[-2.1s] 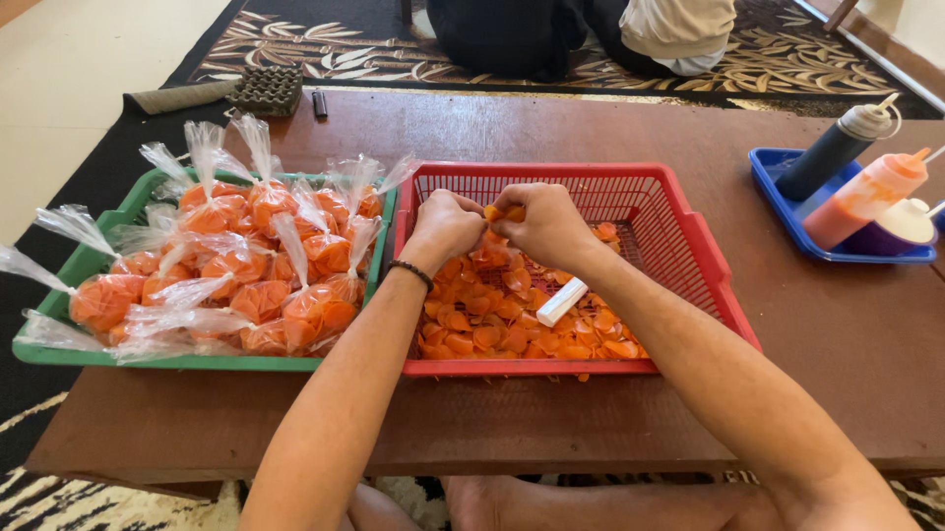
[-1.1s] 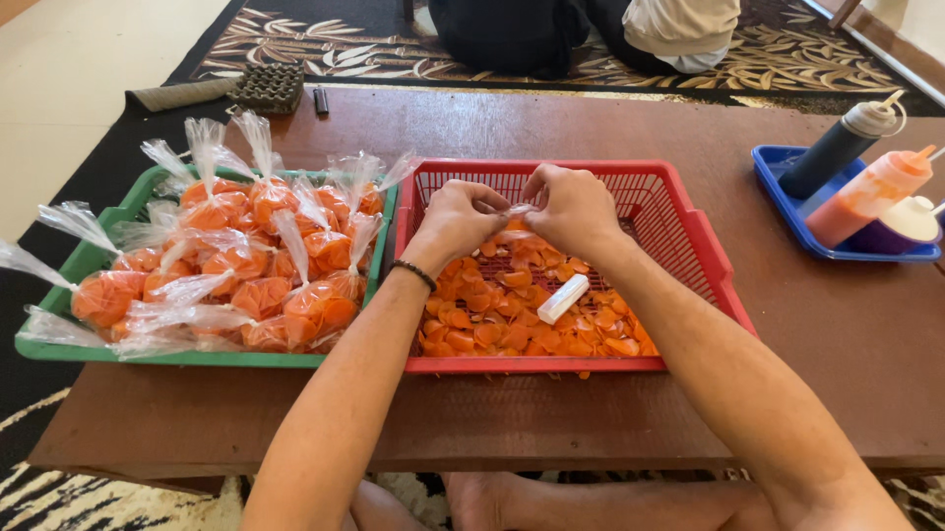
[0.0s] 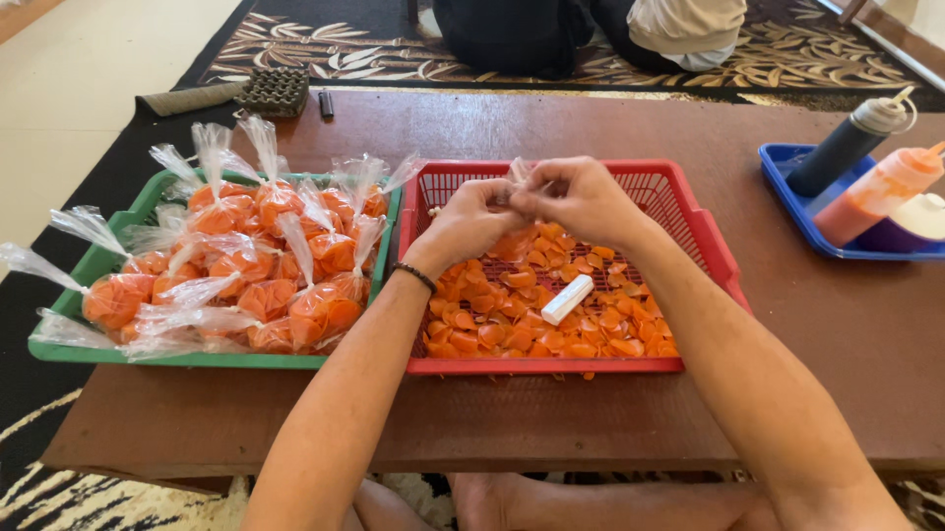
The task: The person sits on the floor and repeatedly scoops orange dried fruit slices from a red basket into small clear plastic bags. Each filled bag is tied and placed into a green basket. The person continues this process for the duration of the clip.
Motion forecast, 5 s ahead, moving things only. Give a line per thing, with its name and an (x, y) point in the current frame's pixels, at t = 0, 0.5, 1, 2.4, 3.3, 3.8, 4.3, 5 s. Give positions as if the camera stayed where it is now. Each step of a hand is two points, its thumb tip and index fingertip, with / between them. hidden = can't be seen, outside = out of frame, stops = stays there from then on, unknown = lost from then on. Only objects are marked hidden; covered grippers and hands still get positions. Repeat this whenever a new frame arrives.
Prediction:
clear plastic bag of orange slices: (515, 229) (516, 230) (525, 234) (513, 176) (518, 187) (518, 230) (544, 236) (496, 219)
left hand: (540, 224)/(537, 212) (525, 218)/(532, 228) (540, 249)/(549, 249) (490, 157)/(491, 162) (505, 165)/(499, 172) (511, 218)/(516, 217) (533, 214)/(536, 209) (502, 176)/(496, 177)
right hand: (513, 208)/(520, 200) (600, 103)/(592, 117) (526, 156)/(542, 146) (531, 201)/(517, 147) (534, 155)/(537, 155) (532, 222)/(536, 217) (559, 166)/(555, 173) (498, 201)/(503, 203)

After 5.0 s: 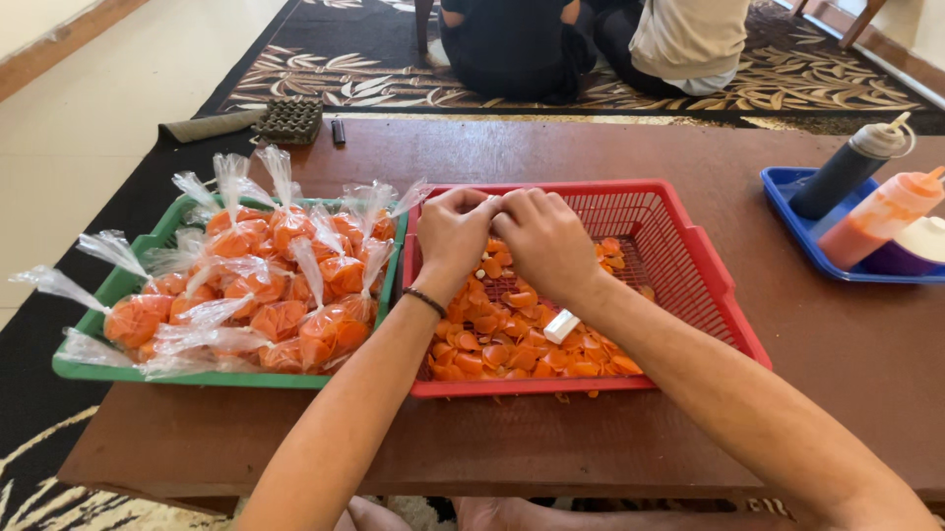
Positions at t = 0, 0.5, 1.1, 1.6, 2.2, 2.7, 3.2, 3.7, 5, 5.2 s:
clear plastic bag of orange slices: (498, 240) (506, 234) (506, 232) (503, 231) (521, 233) (529, 248) (343, 180) (178, 264) hidden hidden
left hand: (504, 200)/(498, 200) (513, 205)/(509, 204) (514, 207)/(517, 204) (504, 204)/(506, 188) (538, 205)/(526, 193) (537, 231)/(538, 226) (318, 164)/(328, 171) (180, 237)/(176, 232) (540, 250)/(531, 203) (548, 233)/(544, 209)
right hand: (499, 224)/(504, 225) (520, 207)/(518, 215) (513, 216)/(510, 198) (519, 196)/(512, 190) (528, 186)/(524, 192) (545, 164)/(545, 170) (512, 259)/(527, 258) (518, 297)/(523, 281) (573, 223)/(586, 234) (561, 225)/(579, 245)

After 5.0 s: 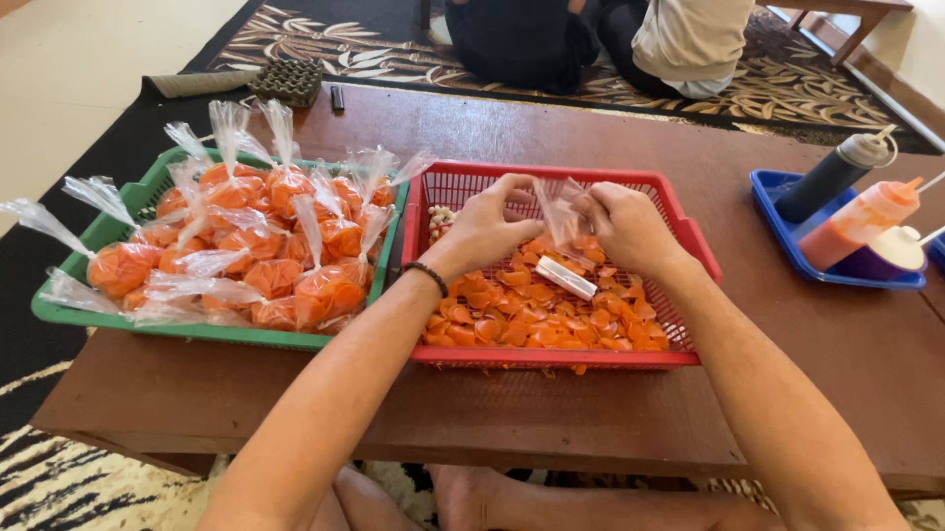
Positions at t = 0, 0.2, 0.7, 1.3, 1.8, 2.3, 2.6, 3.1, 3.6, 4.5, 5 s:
clear plastic bag for orange slices: (560, 214) (568, 211) (547, 228) (539, 221) (521, 245) (521, 196) (545, 242) (540, 230) (548, 219) (551, 203) (564, 202)
left hand: (544, 229)/(538, 183) (555, 211)/(552, 189) (551, 194)/(548, 196) (555, 195)/(543, 155) (551, 195)/(543, 181) (475, 175)/(471, 170) (551, 241)/(560, 212) (548, 203)/(550, 193) (555, 164)/(540, 197) (556, 205)/(545, 200) (561, 216)/(553, 187)
right hand: (578, 205)/(589, 217) (566, 205)/(583, 227) (547, 241)/(560, 261) (545, 210)/(550, 206) (548, 209)/(551, 193) (570, 199)/(575, 195) (545, 226)/(547, 212) (547, 217)/(549, 209) (565, 186)/(563, 219) (568, 185)/(571, 185) (570, 195)/(579, 177)

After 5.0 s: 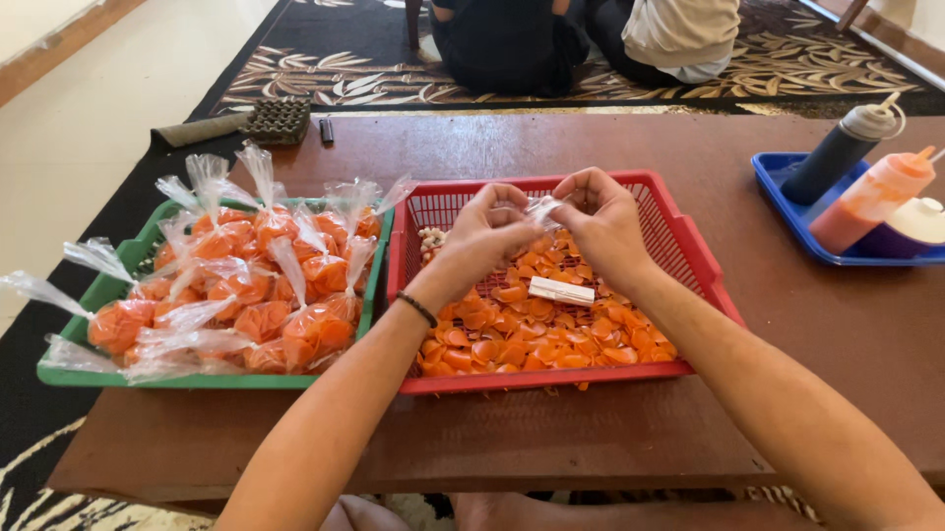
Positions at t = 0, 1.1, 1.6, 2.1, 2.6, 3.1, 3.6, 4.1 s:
clear plastic bag for orange slices: (542, 217) (487, 197) (456, 181) (477, 204) (488, 240) (487, 233) (495, 248) (499, 268)
left hand: (540, 232)/(530, 203) (469, 184)/(466, 182) (433, 170)/(432, 170) (464, 190)/(459, 189) (496, 231)/(490, 221) (477, 215)/(476, 210) (481, 232)/(485, 228) (498, 261)/(497, 258)
right hand: (548, 209)/(554, 190) (529, 211)/(536, 197) (421, 338)/(414, 280) (450, 369)/(421, 344) (502, 242)/(500, 235) (505, 250)/(514, 241) (507, 343)/(491, 349) (495, 241)/(486, 229)

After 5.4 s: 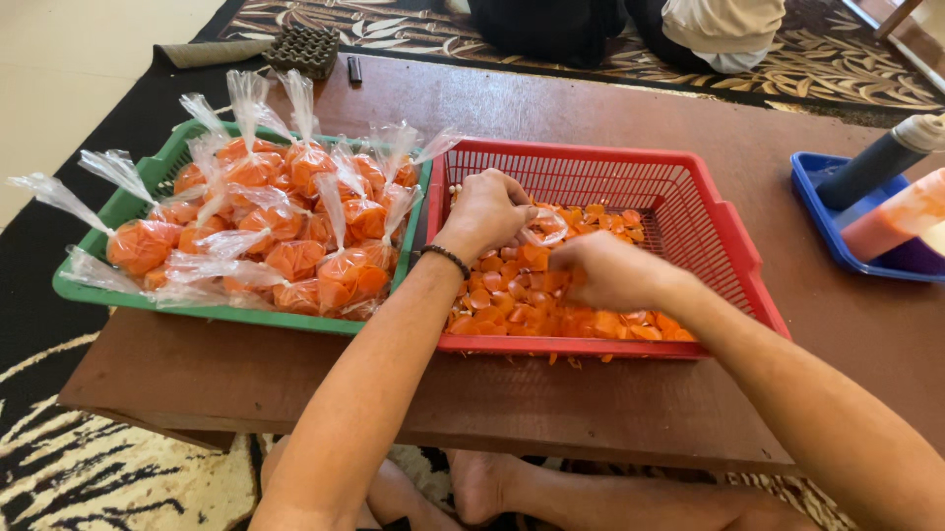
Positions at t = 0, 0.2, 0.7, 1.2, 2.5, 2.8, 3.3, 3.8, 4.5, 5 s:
clear plastic bag for orange slices: (543, 230) (541, 234) (533, 230) (531, 231) (534, 241) (528, 241) (527, 245) (535, 232) stops
left hand: (538, 224)/(538, 221) (537, 224)/(536, 222) (517, 205)/(522, 207) (522, 214)/(525, 215) (534, 217)/(527, 221) (530, 216)/(526, 218) (525, 213)/(521, 218) (530, 212)/(526, 220) (535, 203)/(524, 205) (523, 193)/(519, 202)
right hand: (572, 292)/(551, 282) (572, 231)/(555, 213) (559, 219)/(548, 212) (552, 302)/(540, 297) (550, 283)/(549, 260) (563, 298)/(557, 289) (534, 215)/(515, 198) (543, 204)/(534, 192) (552, 235)/(550, 223) (536, 195)/(535, 178)

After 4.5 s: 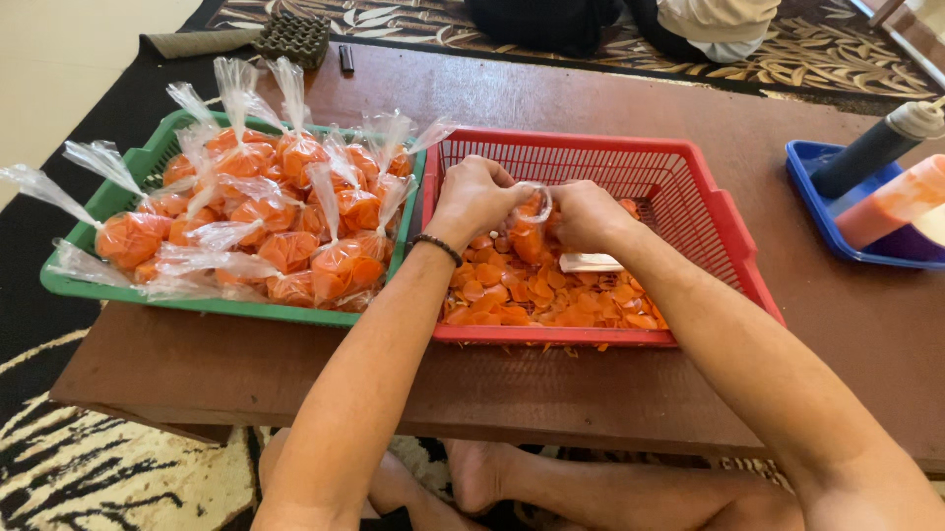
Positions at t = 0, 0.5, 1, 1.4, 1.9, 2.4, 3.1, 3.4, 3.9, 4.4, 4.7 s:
clear plastic bag for orange slices: (529, 226) (527, 226) (528, 210) (545, 206) (544, 205) (540, 232) (523, 169) (533, 158) (524, 150) (521, 152) (524, 166)
left hand: (530, 192)/(519, 195) (518, 183)/(514, 192) (536, 172)/(531, 179) (567, 205)/(572, 207) (563, 178)/(561, 200) (577, 199)/(571, 224) (525, 136)/(515, 151) (516, 125)/(515, 139) (504, 116)/(502, 134) (503, 116)/(498, 144) (535, 138)/(517, 155)
right hand: (547, 225)/(546, 213) (531, 184)/(530, 167) (541, 190)/(540, 178) (557, 155)/(555, 137) (555, 139)/(568, 156) (559, 129)/(571, 140) (519, 219)/(550, 115) (543, 151)/(549, 135) (514, 176)/(524, 124) (515, 183)/(523, 119) (541, 146)/(551, 164)

